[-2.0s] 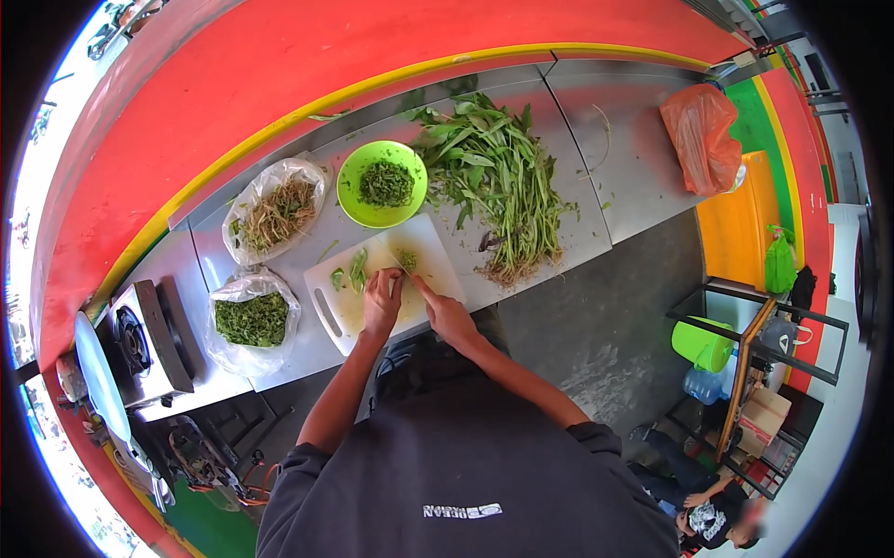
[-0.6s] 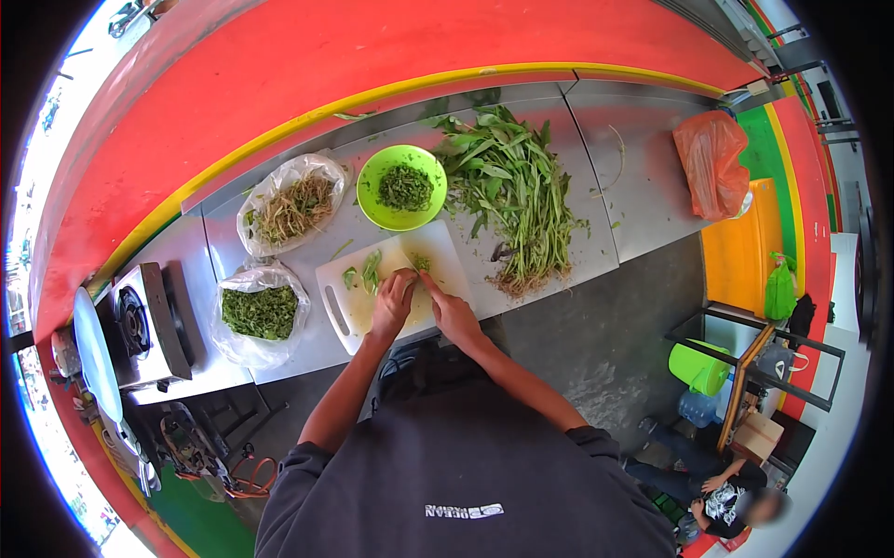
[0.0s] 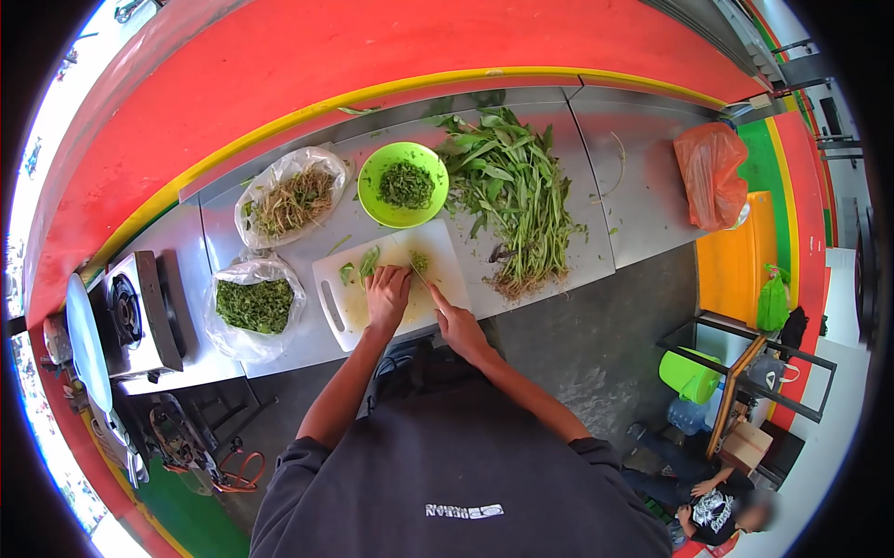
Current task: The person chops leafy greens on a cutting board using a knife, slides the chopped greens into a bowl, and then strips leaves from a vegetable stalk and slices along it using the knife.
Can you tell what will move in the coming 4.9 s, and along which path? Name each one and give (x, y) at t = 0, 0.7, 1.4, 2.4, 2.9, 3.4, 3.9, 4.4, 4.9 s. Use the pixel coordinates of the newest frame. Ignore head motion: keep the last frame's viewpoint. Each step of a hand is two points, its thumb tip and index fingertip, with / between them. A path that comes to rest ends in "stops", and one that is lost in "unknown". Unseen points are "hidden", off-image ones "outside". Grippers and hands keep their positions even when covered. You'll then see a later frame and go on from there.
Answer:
left hand: (409, 274)/(408, 267) (409, 276)/(408, 269) (407, 276)/(406, 269) (407, 277)/(407, 271) (406, 278)/(406, 271) (408, 268)/(407, 261) (408, 269)/(409, 263) (368, 287)/(359, 282) (365, 296)/(358, 289)
right hand: (435, 309)/(433, 276) (435, 308)/(430, 276) (434, 310)/(430, 279) (433, 313)/(432, 280) (429, 306)/(426, 273) (438, 319)/(439, 284) (441, 315)/(440, 282) (450, 321)/(449, 291) (442, 320)/(439, 292)

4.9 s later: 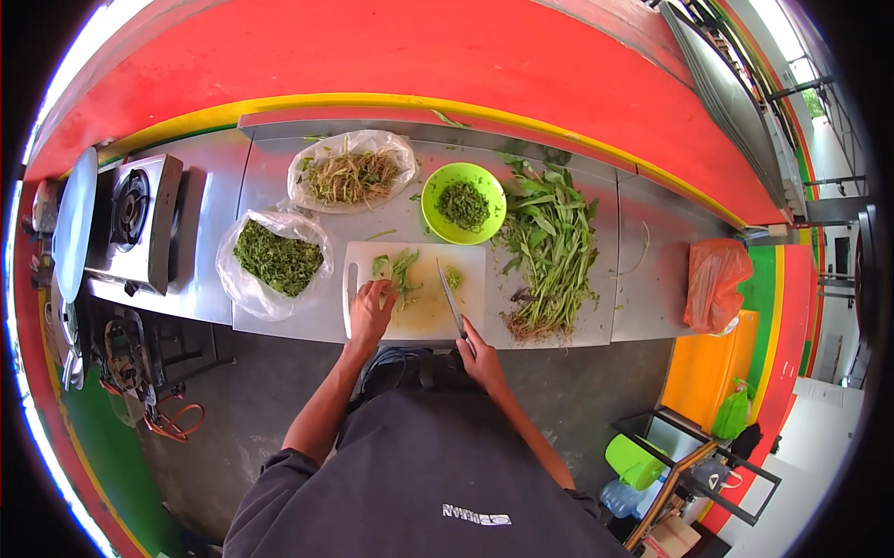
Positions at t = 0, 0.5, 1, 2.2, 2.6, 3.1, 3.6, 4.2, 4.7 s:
left hand: (392, 292)/(387, 283) (390, 290)/(385, 289) (387, 273)/(382, 274) (397, 273)/(394, 274) (403, 272)/(398, 273) (394, 273)/(392, 273) (385, 283)/(382, 282) (385, 299)/(385, 296) (387, 304)/(387, 300)

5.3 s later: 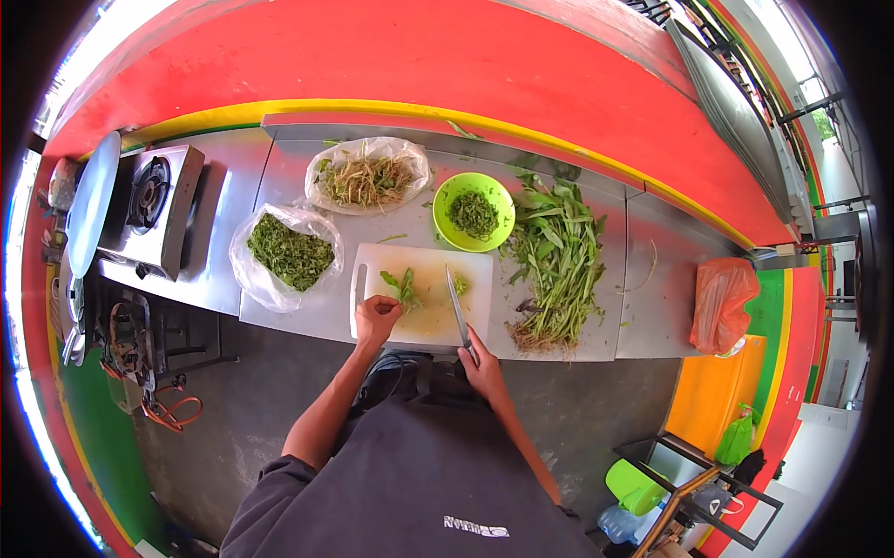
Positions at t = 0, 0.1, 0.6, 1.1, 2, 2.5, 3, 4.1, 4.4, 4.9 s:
kitchen knife: (457, 307) (458, 308) (459, 310) (462, 315) (464, 309) (467, 309) (465, 302) (445, 312) (434, 320) (431, 321)
right hand: (460, 347)/(468, 321) (460, 347)/(468, 322) (462, 350)/(471, 326) (463, 353)/(472, 329) (467, 348)/(475, 324) (468, 343)/(476, 319) (466, 332)/(476, 307) (460, 346)/(461, 327) (454, 356)/(455, 334) (450, 358)/(450, 337)

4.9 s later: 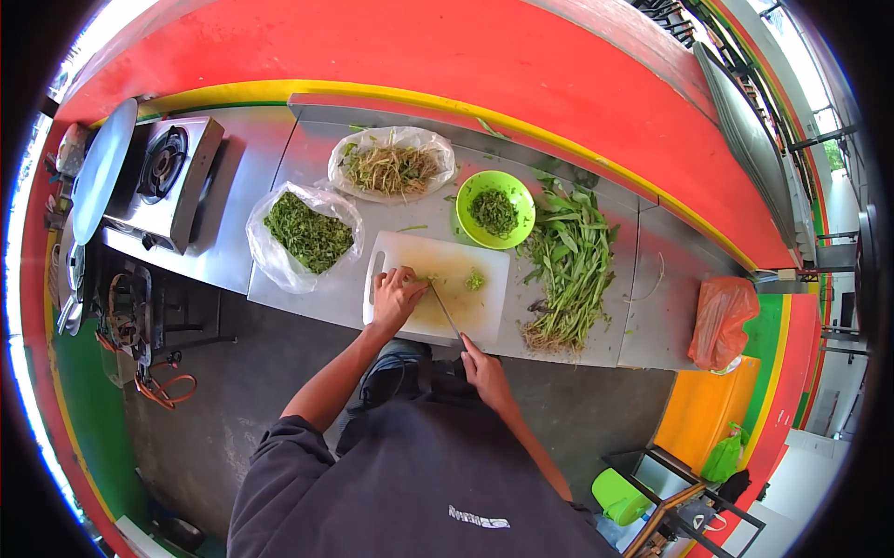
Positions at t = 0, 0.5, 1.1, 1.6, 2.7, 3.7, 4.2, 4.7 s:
kitchen knife: (447, 314) (442, 303) (457, 305) (447, 312) (437, 300) (432, 297) stops
right hand: (464, 351)/(464, 331) (455, 335)/(457, 315) (468, 340)/(470, 325) (461, 347)/(464, 328) (444, 327)/(446, 306) (443, 331)/(446, 310) (439, 325)/(441, 303) (435, 318)/(437, 295)

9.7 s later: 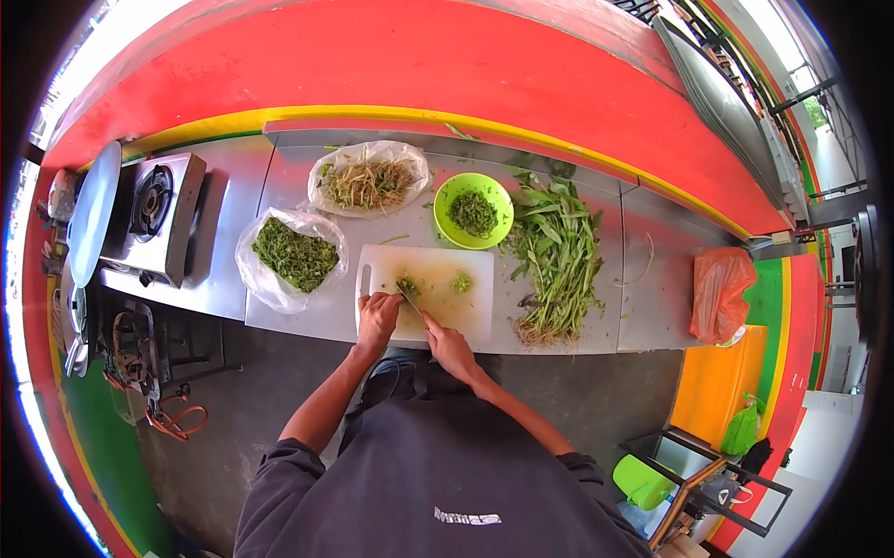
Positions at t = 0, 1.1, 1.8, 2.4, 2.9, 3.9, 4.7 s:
left hand: (399, 300)/(400, 297) (400, 294)/(399, 288) (403, 290)/(405, 276) (408, 286)/(406, 286) stops
right hand: (427, 329)/(424, 306) (435, 336)/(436, 317) (439, 330)/(441, 311) (437, 333)/(440, 313) (429, 318)/(429, 299) (443, 335)/(447, 317) (441, 335)/(444, 318)

